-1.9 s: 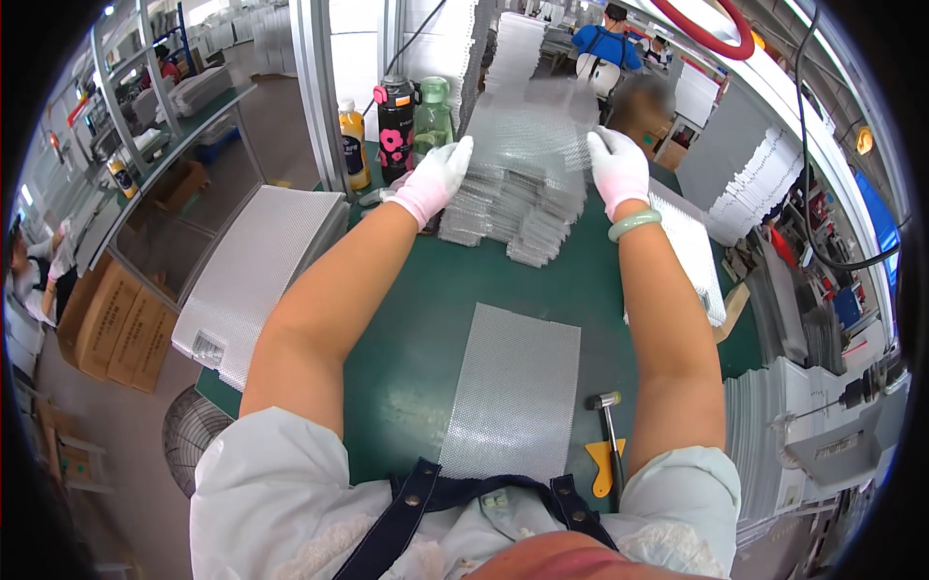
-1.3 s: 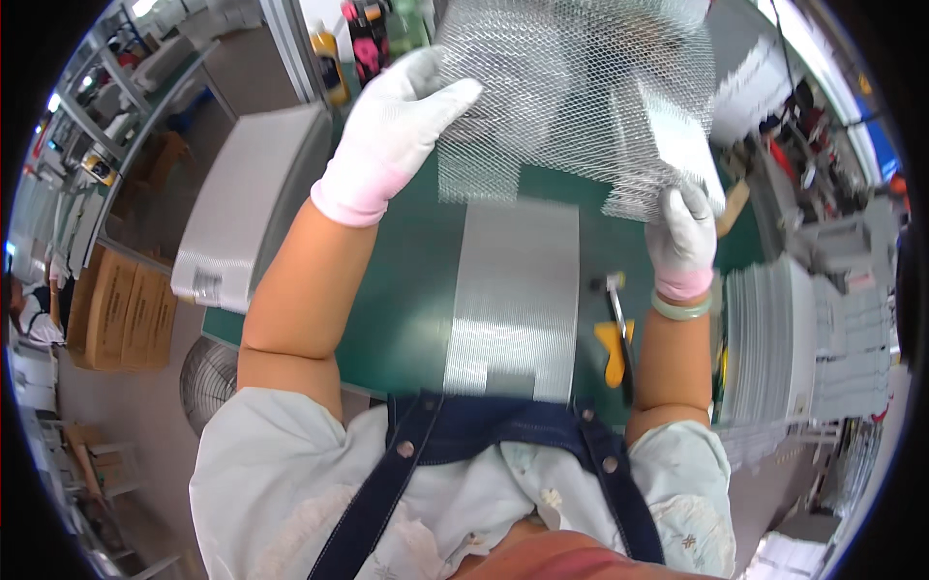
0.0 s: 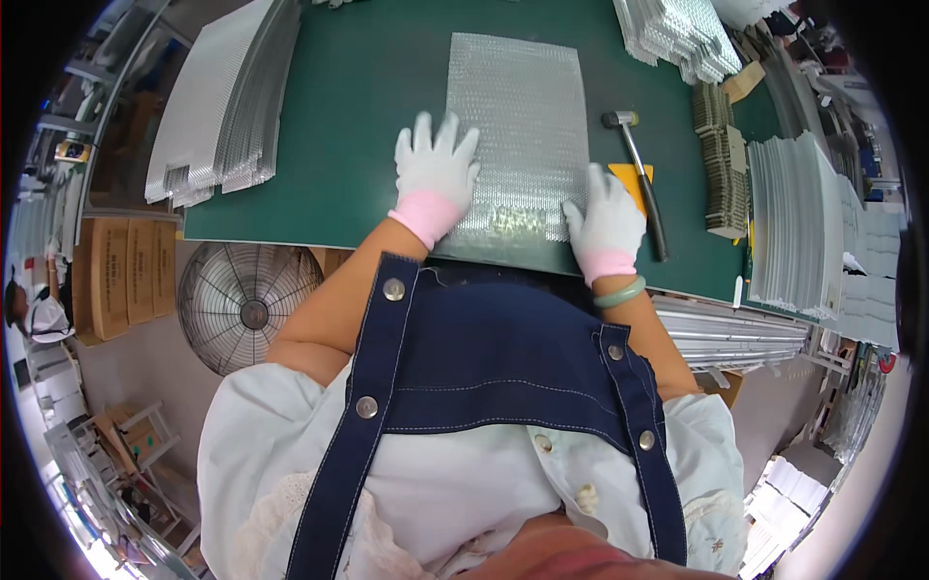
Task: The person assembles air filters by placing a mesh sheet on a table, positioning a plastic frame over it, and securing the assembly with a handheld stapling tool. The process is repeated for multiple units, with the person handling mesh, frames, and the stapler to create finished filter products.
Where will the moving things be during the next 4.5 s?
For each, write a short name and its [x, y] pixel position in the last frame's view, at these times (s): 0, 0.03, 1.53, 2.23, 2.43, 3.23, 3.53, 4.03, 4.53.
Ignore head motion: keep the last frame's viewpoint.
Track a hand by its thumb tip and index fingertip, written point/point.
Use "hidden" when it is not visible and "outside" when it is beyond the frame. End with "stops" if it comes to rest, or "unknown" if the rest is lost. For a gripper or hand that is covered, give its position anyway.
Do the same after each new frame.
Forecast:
notched silver mesh sheet: [685, 17] [685, 17] [685, 17] [671, 4] [678, 7] outside [685, 2] [542, 68] [532, 134]
left hand: [472, 166]/[460, 130] [472, 169]/[468, 130] [485, 190]/[468, 143] [480, 193]/[466, 146] [481, 192]/[465, 147] [481, 188]/[463, 145] [481, 187]/[463, 145] [548, 62]/[528, 9] [486, 148]/[436, 121]
right hand: [566, 203]/[585, 189] [566, 203]/[581, 185] outside/[724, 0] [707, 52]/[730, 49] [723, 29]/[751, 39] [710, 36]/[722, 45] [770, 24]/[793, 56] [653, 153]/[726, 117] [584, 156]/[621, 136]

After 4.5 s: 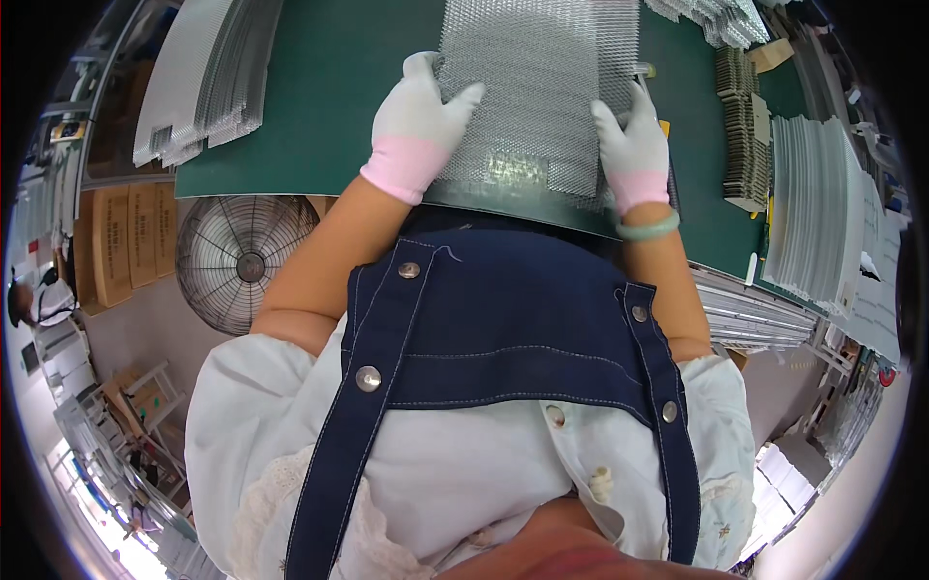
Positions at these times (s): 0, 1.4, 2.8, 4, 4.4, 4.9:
notched silver mesh sheet: [537, 80] [521, 77] [523, 109] [512, 123] stops
left hand: [482, 91]/[428, 63] [482, 126]/[461, 87] [472, 243]/[452, 235] [470, 197]/[488, 193] [487, 212]/[492, 207] [483, 218]/[487, 213]
right hand: [592, 104]/[635, 88] [556, 121]/[576, 113] [797, 102]/[798, 104] [521, 237]/[516, 215] [516, 231]/[512, 217] [562, 215]/[539, 209]

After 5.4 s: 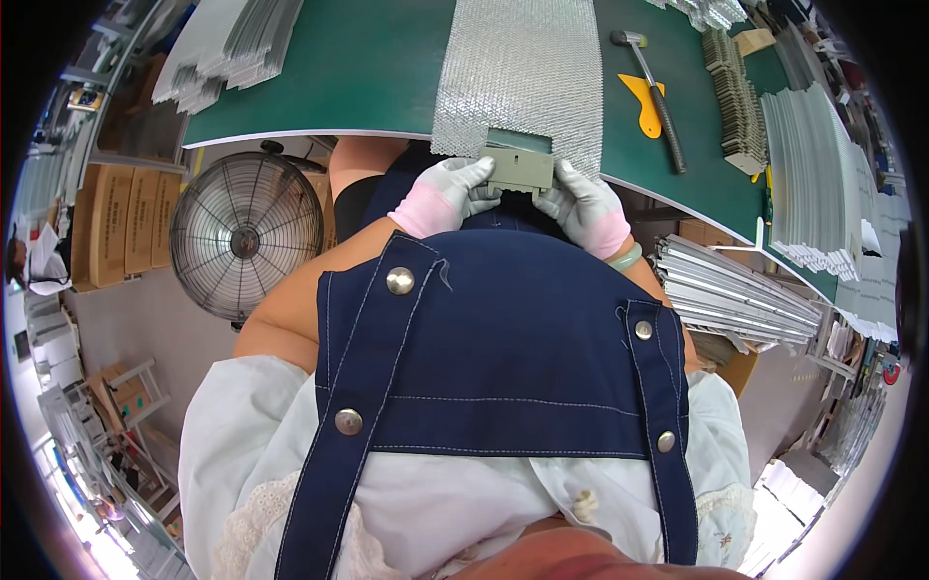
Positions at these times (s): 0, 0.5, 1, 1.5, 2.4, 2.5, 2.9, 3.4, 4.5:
notched silver mesh sheet: [523, 65] [526, 70] [528, 63] [530, 74] [534, 93] [533, 91] [531, 90] [531, 88] [543, 63]
gray-green plastic latch: [518, 168] [517, 164] [522, 140] [534, 177] [536, 173] [535, 173] [535, 176] [537, 166] [544, 145]
left hand: [488, 156]/[490, 164] [502, 104]/[495, 77] [522, 117]/[542, 79] unknown
right hand: [566, 161]/[543, 162] [521, 194]/[507, 207] [525, 139]/[501, 159] [530, 181]/[513, 196] [533, 179]/[516, 190] [534, 177]/[515, 189] [532, 177]/[512, 191] [537, 167]/[518, 183] [607, 163]/[599, 170]

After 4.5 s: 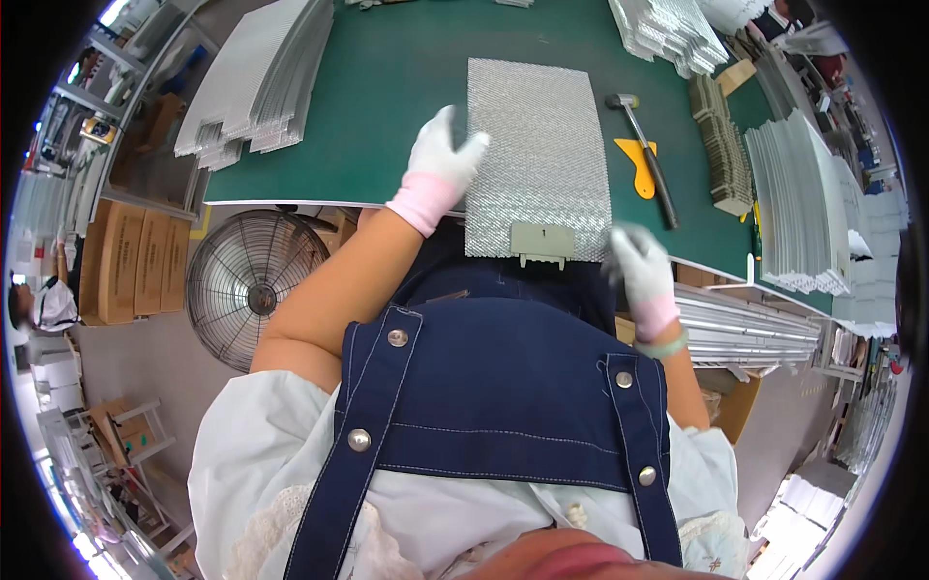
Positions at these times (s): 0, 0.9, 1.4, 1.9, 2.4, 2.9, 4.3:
bendable aluminum frame strip: hidden hidden [765, 345] [719, 338] [697, 269] [546, 322] [521, 308]
left hand: [483, 137]/[445, 106] [531, 131]/[523, 81] [655, 356]/[689, 287] [676, 329]/[687, 312] [678, 193]/[674, 168] [487, 168]/[466, 147] [458, 253]/[458, 258]
right hand: [610, 231]/[603, 236] [651, 345]/[642, 350] [721, 323]/[708, 325] [734, 343]/[737, 332] [774, 327]/[777, 319] [628, 280]/[678, 220] [594, 254]/[588, 254]

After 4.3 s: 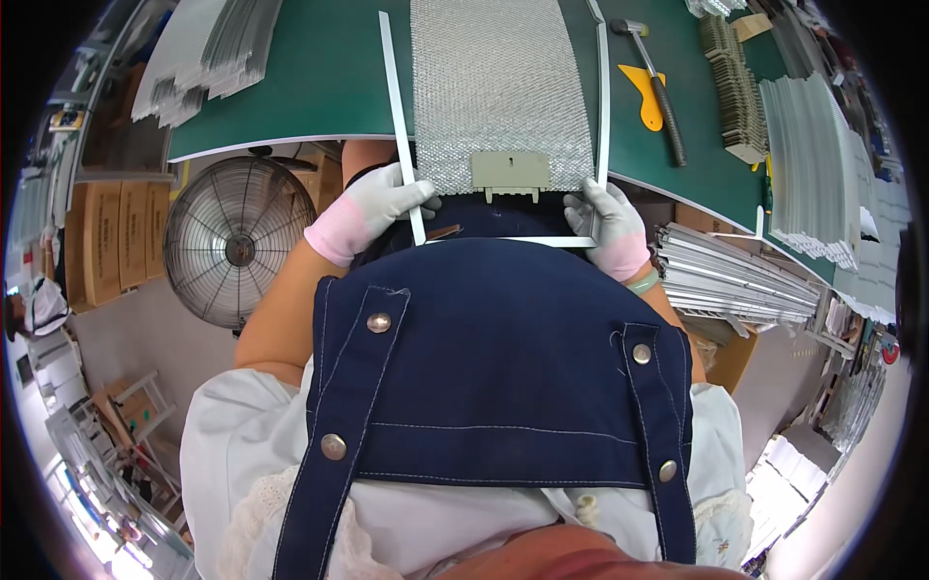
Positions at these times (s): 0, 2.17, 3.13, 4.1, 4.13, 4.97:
notched silver mesh sheet: [498, 84] [501, 110] [506, 117] [508, 98] [514, 95] [516, 95]
gray-green plastic latch: [509, 171] [506, 176] [510, 184] [508, 195] [514, 196] [523, 197]
bendable aluminum frame strip: [508, 241] [501, 212] [503, 215] [502, 219] [514, 223] [515, 223]
left hand: [432, 181]/[434, 187] [450, 194]/[449, 153] [452, 151]/[471, 152] [450, 161]/[460, 155] [450, 160]/[462, 153] [461, 150]/[458, 155]
right hand: [590, 180]/[583, 180] [582, 169]/[572, 170] [575, 180]/[565, 170] [558, 228]/[560, 195] [562, 226]/[566, 191] [591, 198]/[590, 178]

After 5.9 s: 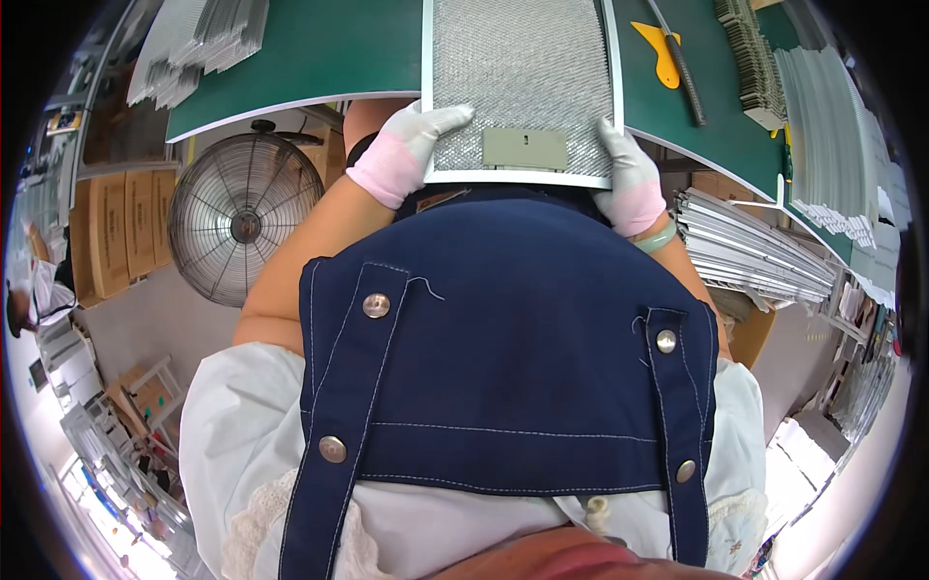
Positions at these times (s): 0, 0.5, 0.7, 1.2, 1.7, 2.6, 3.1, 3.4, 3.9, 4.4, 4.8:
notched silver mesh sheet: [518, 65] [521, 65] [514, 42] [577, 92] [561, 126] [568, 84] outside outside outside outside outside
gray-green plastic latch: [524, 149] [519, 176] [522, 176] [701, 216] [713, 209] [697, 233] [539, 49] [541, 60] stops
bendable aluminum frame strip: [518, 178] [519, 203] [523, 205] [724, 226] [734, 228] [712, 244] [527, 66] [534, 72] stops
left hand: [463, 109]/[474, 102] [465, 133]/[483, 128] [443, 49]/[462, 42] [462, 227]/[467, 200] [648, 70]/[624, 44] [404, 129]/[361, 99] outside [495, 29]/[497, 12] [480, 57]/[471, 42] stops
right hand: [605, 123]/[586, 115] [599, 128]/[581, 127] [611, 121]/[597, 110] [720, 121]/[693, 98] [681, 71]/[702, 74] [689, 61]/[689, 72] [687, 24]/[682, 7] [604, 86]/[600, 57] [601, 86]/[602, 63] stops

